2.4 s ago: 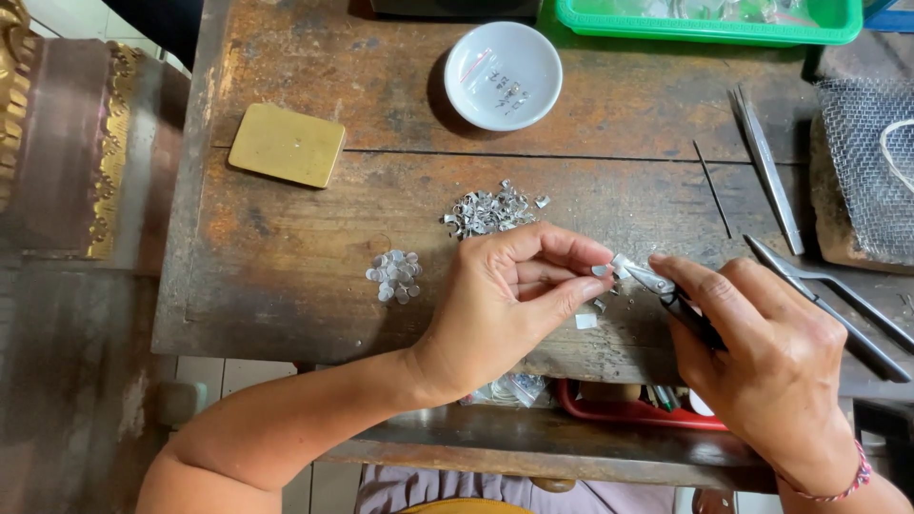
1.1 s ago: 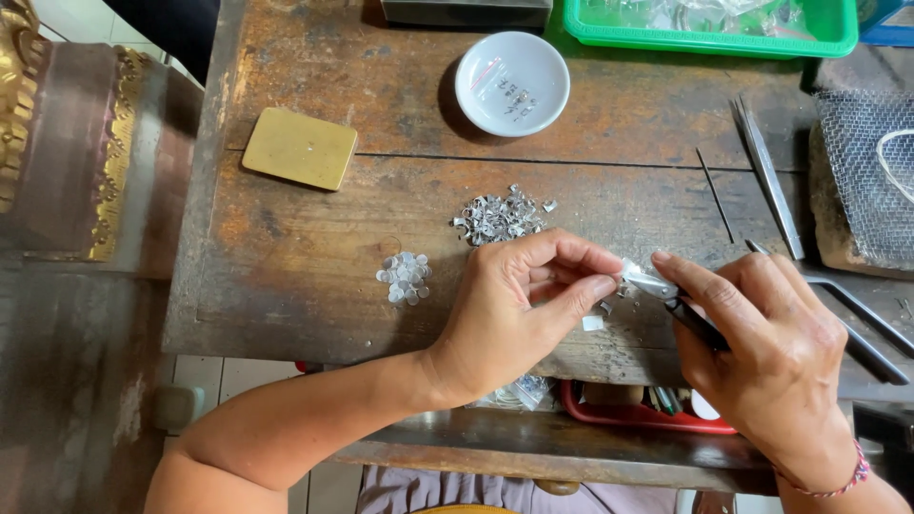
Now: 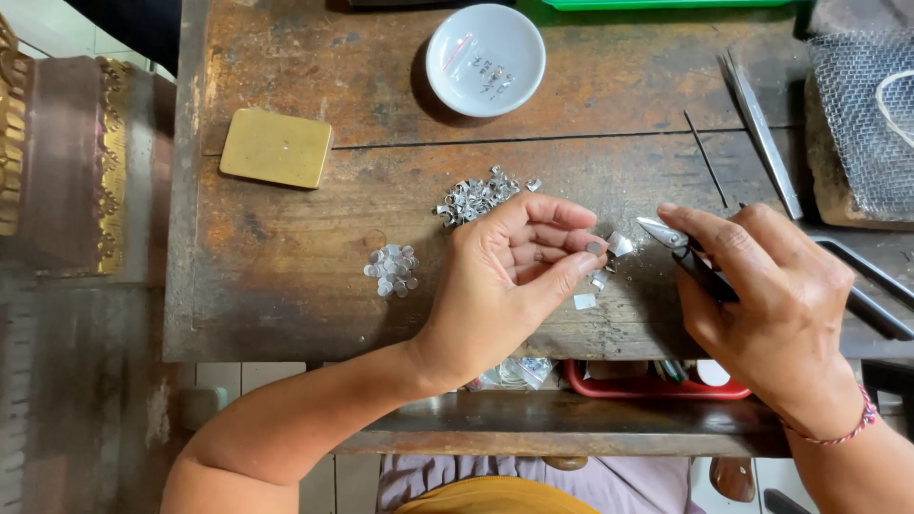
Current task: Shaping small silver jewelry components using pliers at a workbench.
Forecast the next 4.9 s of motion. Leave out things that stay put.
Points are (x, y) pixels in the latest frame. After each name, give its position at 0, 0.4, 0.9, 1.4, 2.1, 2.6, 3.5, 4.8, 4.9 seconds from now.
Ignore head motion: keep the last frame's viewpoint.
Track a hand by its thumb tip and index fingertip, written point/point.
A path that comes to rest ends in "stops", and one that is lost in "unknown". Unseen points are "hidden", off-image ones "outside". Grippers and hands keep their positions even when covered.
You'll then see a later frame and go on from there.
black-handled cutting pliers: (697, 266) (672, 292) (666, 292) (666, 295) (666, 297) (663, 295) (667, 297) stops
small silver disc: (594, 248) (604, 260) (597, 259) (598, 262) (599, 265) stops
left hand: (599, 265)/(592, 229) (597, 263)/(586, 229) (600, 270)/(589, 236) (601, 275)/(589, 243) (601, 275)/(587, 248) (603, 274)/(585, 246) (596, 279)/(587, 250) stops
right hand: (698, 249)/(668, 213) (683, 265)/(645, 229) (665, 273)/(629, 235) (662, 278)/(627, 240) (665, 283)/(628, 242) (657, 281)/(627, 241) (661, 284)/(627, 241) (671, 287)/(627, 247) (673, 287)/(628, 245)

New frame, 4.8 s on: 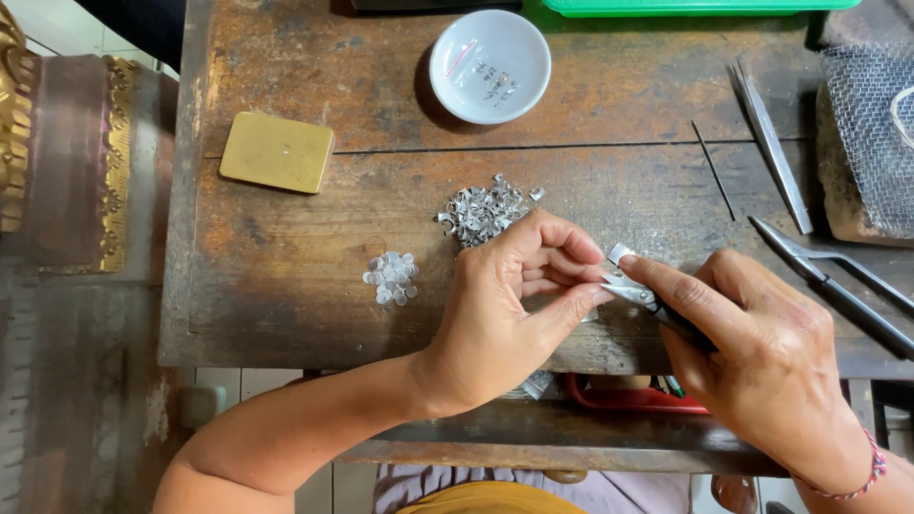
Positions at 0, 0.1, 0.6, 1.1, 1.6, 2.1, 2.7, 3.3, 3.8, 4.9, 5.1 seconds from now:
black-handled cutting pliers: (673, 317) (673, 316) (676, 316) (679, 319) (679, 320) (698, 293) (681, 303) (674, 310) (676, 312) stops
left hand: (605, 293)/(591, 265) (604, 294)/(593, 266) (603, 293)/(594, 269) (602, 292)/(594, 273) (602, 288)/(596, 275) (606, 283)/(611, 267) (600, 274)/(601, 266) (597, 281)/(592, 273) stops
right hand: (676, 301)/(631, 259) (678, 301)/(632, 258) (683, 307)/(631, 260) (690, 310)/(633, 264) (688, 313)/(634, 267) (699, 289)/(662, 238) (674, 294)/(642, 249) (669, 300)/(632, 256) (673, 306)/(632, 260) (679, 318)/(635, 264) (680, 312)/(634, 259)

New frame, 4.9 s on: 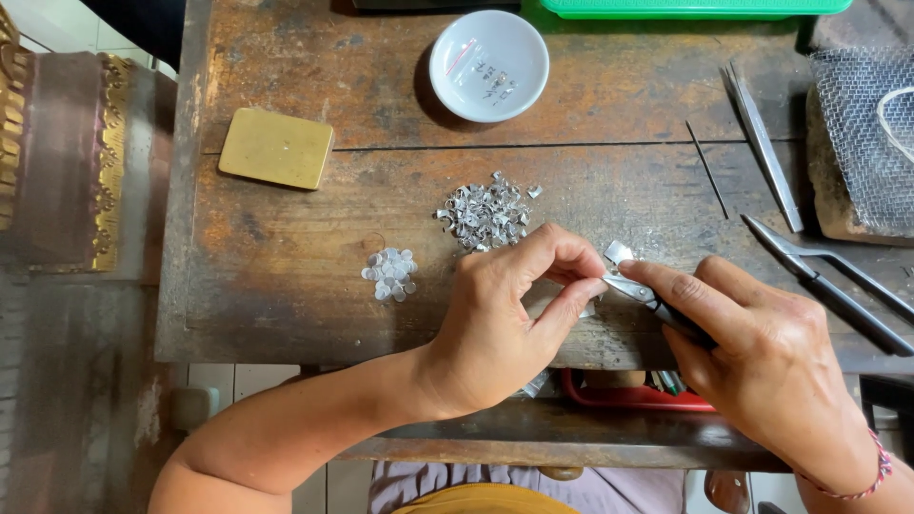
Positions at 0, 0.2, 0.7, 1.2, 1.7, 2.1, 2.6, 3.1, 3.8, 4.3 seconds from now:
black-handled cutting pliers: (671, 313) (672, 313) (672, 313) (672, 315) (671, 315) (673, 315) (673, 315) (672, 318) (714, 252) (708, 227)
left hand: (596, 279)/(593, 274) (596, 277)/(593, 273) (594, 276)/(590, 276) (595, 276)/(591, 276) (595, 277)/(591, 275) (597, 278)/(592, 277) (593, 278)/(592, 278) (593, 277)/(593, 279) (558, 273)/(576, 277) (606, 283)/(600, 261)
right hand: (673, 314)/(629, 261) (673, 309)/(629, 256) (674, 308)/(629, 259) (669, 316)/(626, 266) (676, 314)/(628, 265) (673, 316)/(630, 265) (675, 315)/(630, 263) (681, 318)/(632, 268) (688, 249)/(711, 203) (731, 244)/(703, 207)

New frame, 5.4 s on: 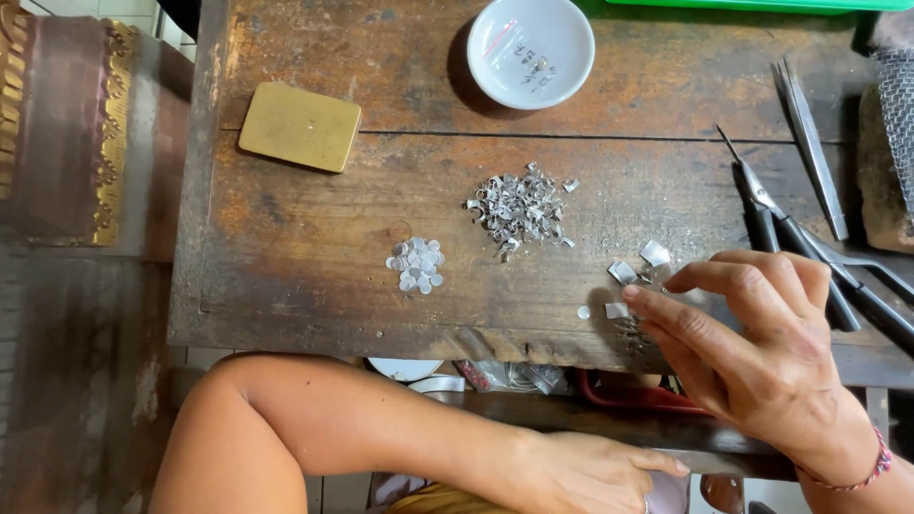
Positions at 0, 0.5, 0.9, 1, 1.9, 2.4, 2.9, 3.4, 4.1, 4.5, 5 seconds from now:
left hand: (621, 509)/(594, 508) outside/(595, 508) outside/(595, 511) (631, 513)/(597, 510) outside outside outside outside outside/(607, 506) outside/(606, 499) outside/(640, 510)
right hand: (648, 315)/(631, 289) (668, 299)/(715, 338) (647, 346)/(682, 338) (646, 341)/(678, 334) (654, 311)/(692, 328) (657, 304)/(694, 319) (660, 301)/(695, 319) (663, 297)/(694, 314) (666, 297)/(693, 308) (667, 294)/(692, 304) (685, 272)/(712, 289)

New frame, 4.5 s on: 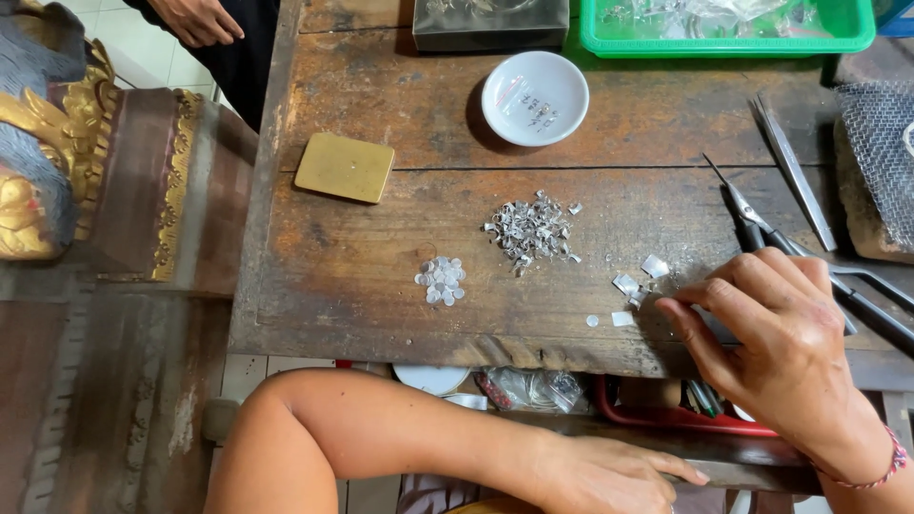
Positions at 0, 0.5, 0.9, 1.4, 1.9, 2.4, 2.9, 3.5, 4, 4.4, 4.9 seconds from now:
black-handled cutting pliers: (761, 234) (761, 234) (761, 234) (761, 234) (761, 234) (761, 234) (761, 234) (908, 408) (822, 433) (836, 438) (727, 437)
small silver disc: (591, 320) (591, 320) (591, 320) (598, 329) (606, 339) (614, 350) (630, 357) (652, 367) (647, 363) (643, 360) (638, 356)
left hand: outside outside (704, 488)/(674, 465) (595, 352)/(607, 337) (590, 339)/(588, 366) (627, 342)/(628, 343) (620, 348)/(618, 345) (636, 378)/(640, 370) (689, 399)/(703, 397) (646, 388)/(648, 369) (642, 386)/(645, 350)
right hand: (665, 299)/(690, 308) (681, 280)/(708, 295) (708, 258)/(729, 270) (841, 220)/(861, 237) (789, 240)/(816, 251) (884, 272)/(894, 285) (756, 288)/(791, 283) outside (770, 429)/(777, 421) (771, 429)/(796, 422) (686, 421)/(701, 411)

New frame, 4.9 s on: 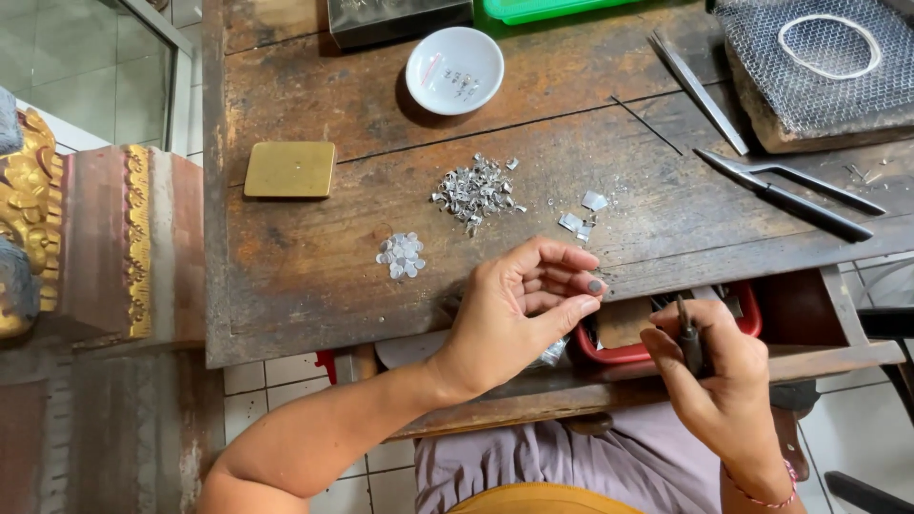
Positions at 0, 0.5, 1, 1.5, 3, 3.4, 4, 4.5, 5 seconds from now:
black-handled cutting pliers: (690, 343) (661, 350) (652, 352) (670, 341) (662, 336) (658, 348) (668, 348) (659, 339) (683, 336)
small silver disc: (594, 286) (597, 289) (602, 298) (594, 289) hidden hidden (584, 340) (573, 324) (593, 286)
left hand: (597, 306)/(592, 272) (596, 302)/(598, 279) (602, 314)/(605, 292) (593, 302)/(594, 275) (515, 262)/(538, 263) (500, 261)/(555, 243) (595, 331)/(611, 332) (566, 329)/(566, 319) (598, 302)/(595, 282)
right hand: (652, 338)/(664, 326) (643, 332)/(644, 313) (642, 334)/(634, 314) (643, 325)/(645, 306) (642, 321)/(643, 302) (648, 333)/(643, 308) (655, 339)/(646, 312) (636, 324)/(638, 306) (647, 332)/(644, 317)

